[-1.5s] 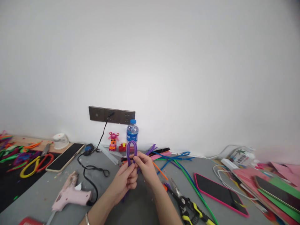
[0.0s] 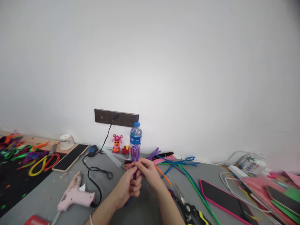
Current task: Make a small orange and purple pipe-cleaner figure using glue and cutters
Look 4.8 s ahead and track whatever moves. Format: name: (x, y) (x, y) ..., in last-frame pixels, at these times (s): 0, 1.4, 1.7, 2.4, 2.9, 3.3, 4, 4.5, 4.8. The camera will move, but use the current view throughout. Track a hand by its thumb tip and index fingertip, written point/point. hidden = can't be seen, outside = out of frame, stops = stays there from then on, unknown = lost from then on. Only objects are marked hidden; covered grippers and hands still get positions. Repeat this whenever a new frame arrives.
purple pipe cleaner: (135, 162) (140, 165) (142, 165) (144, 174) (143, 173) (142, 179) (139, 167) (141, 158) (145, 158)
purple pipe cleaner: (136, 162) (141, 165) (143, 165) (145, 175) (144, 173) (144, 179) (138, 166) (136, 163) (132, 161)
left hand: (139, 165)/(137, 177) (142, 168)/(140, 184) (142, 171)/(139, 186) (148, 179)/(141, 196) (147, 175)/(141, 191) (142, 169)/(153, 184) (141, 168)/(142, 167) (137, 163)/(137, 164) (134, 161)/(133, 163)
right hand: (135, 161)/(134, 168) (141, 158)/(138, 149) (138, 163)/(135, 169) (150, 155)/(143, 168) (149, 154)/(142, 164) (151, 152)/(144, 161) (137, 160)/(136, 161) (142, 157)/(142, 157) (146, 154)/(144, 155)

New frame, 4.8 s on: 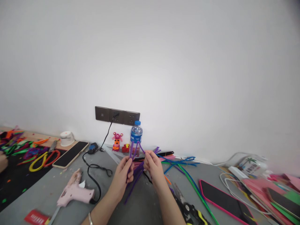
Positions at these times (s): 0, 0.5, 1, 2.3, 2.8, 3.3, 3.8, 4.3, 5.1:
purple pipe cleaner: (145, 156) (141, 165) (133, 174) (139, 153) (139, 154) (141, 154) (147, 154) (156, 169) (155, 166)
purple pipe cleaner: (132, 159) (116, 161) (124, 159) (134, 161) stops
left hand: (134, 159)/(133, 161) (123, 154)/(128, 159) (131, 159)/(136, 154) (141, 165)/(140, 168) (142, 166)/(141, 170) (142, 169)/(139, 170) (144, 171)/(138, 173) (149, 189)/(143, 185) (146, 184)/(142, 182)
right hand: (146, 152)/(144, 154) (143, 154)/(144, 155) (128, 167)/(130, 171) (140, 157)/(142, 161) (139, 157)/(142, 161) (141, 157)/(143, 161) (146, 156)/(148, 158) (161, 152)/(158, 152) (166, 151)/(164, 151)

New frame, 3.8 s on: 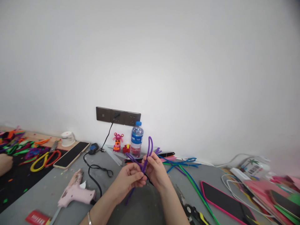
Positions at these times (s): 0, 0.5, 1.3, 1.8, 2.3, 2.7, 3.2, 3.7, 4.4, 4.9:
purple pipe cleaner: (148, 155) (157, 170) (157, 167) (148, 161) (149, 161) (150, 164) (149, 165) (149, 167) (148, 170) (143, 169)
left hand: (145, 172)/(139, 173) (150, 190)/(144, 186) (147, 185)/(143, 183) (133, 173)/(132, 172) (139, 176)/(136, 175) (143, 178)/(140, 175) (144, 179)/(143, 175) (144, 182)/(142, 177) (139, 187)/(138, 182) (132, 185)/(132, 180)
right hand: (147, 157)/(149, 158) (162, 153)/(159, 152) (167, 152)/(165, 152) (159, 154)/(158, 148) (161, 152)/(160, 151) (159, 150)/(158, 152) (157, 151)/(158, 152) (156, 151)/(156, 147) (157, 153)/(156, 151) (156, 155)/(155, 154)

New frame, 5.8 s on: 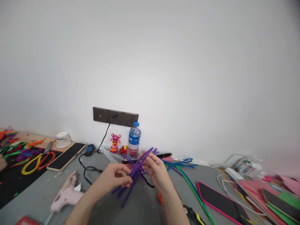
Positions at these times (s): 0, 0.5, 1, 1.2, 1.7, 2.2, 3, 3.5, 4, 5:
purple pipe cleaner: (140, 163) (141, 171) (128, 182) (130, 177) (130, 179) (131, 177) (129, 177) (126, 178) (122, 174) (125, 179)
left hand: (133, 179)/(130, 176) (135, 192)/(130, 189) (138, 171)/(138, 179) (136, 167)/(135, 179) (135, 168)/(137, 177) (136, 168)/(135, 179) (135, 169)/(137, 178) (129, 166)/(134, 168) (130, 162)/(130, 163) (135, 164)/(133, 172)
right hand: (147, 156)/(144, 152) (147, 157)/(145, 156) (136, 164)/(137, 165) (137, 163)/(137, 163) (138, 162)/(138, 166) (135, 167)/(135, 169) (135, 165)/(138, 169) (136, 159)/(135, 163) (140, 170)/(137, 166) (135, 163)/(133, 169)

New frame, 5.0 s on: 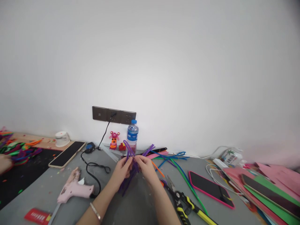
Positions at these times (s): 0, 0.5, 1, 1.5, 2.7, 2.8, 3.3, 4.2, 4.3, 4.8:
purple pipe cleaner: (126, 171) (127, 166) (126, 166) (129, 168) (132, 169) (131, 168) (129, 176) (146, 177) (152, 179) (149, 177)
purple pipe cleaner: (132, 154) (134, 158) (134, 157) (141, 156) (146, 163) (144, 163) (139, 166) (151, 173) (158, 176) (156, 174)
left hand: (134, 157)/(132, 164) (135, 158)/(133, 164) (135, 157)/(133, 161) (140, 166)/(135, 168) (140, 176)/(134, 177) (140, 173)/(133, 175) (139, 165)/(137, 182) (155, 188)/(151, 185) (157, 190)/(154, 184) (157, 183)/(155, 180)
right hand: (134, 156)/(133, 162) (134, 162)/(131, 162) (133, 164)/(132, 162) (138, 160)/(138, 163) (153, 153)/(149, 155) (152, 154)/(148, 155) (145, 158)/(141, 163) (183, 220)/outside (182, 221)/(183, 220) (184, 222)/outside

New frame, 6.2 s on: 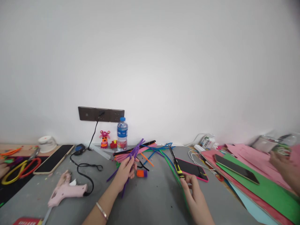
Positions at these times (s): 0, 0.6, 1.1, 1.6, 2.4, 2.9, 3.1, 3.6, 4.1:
purple pipe cleaner: (128, 162) (121, 161) (121, 157) (121, 156) (123, 159) (121, 158) (121, 157) (126, 157) (126, 151)
purple pipe cleaner: (135, 156) (127, 153) (126, 149) (126, 151) (130, 154) (128, 154) (127, 150) (131, 154) (129, 148)
yellow and black cutters: (180, 173) (187, 160) (148, 145) (145, 158) (146, 162) (145, 162) (147, 158) (149, 158) (145, 164)
left hand: (136, 157)/(137, 162) (129, 153)/(130, 152) (127, 152)/(127, 152) (126, 152)/(127, 152) (128, 155)/(131, 154) (126, 154)/(129, 154) (128, 152)/(129, 155) (130, 154)/(133, 153) (128, 152)/(129, 151)
right hand: (181, 179)/(184, 183) (181, 165)/(185, 160) (148, 147)/(142, 148) (152, 164)/(146, 172) (151, 165)/(146, 175) (143, 165)/(143, 171) (145, 160)/(145, 167) (151, 161)/(147, 168) (147, 168)/(144, 177)

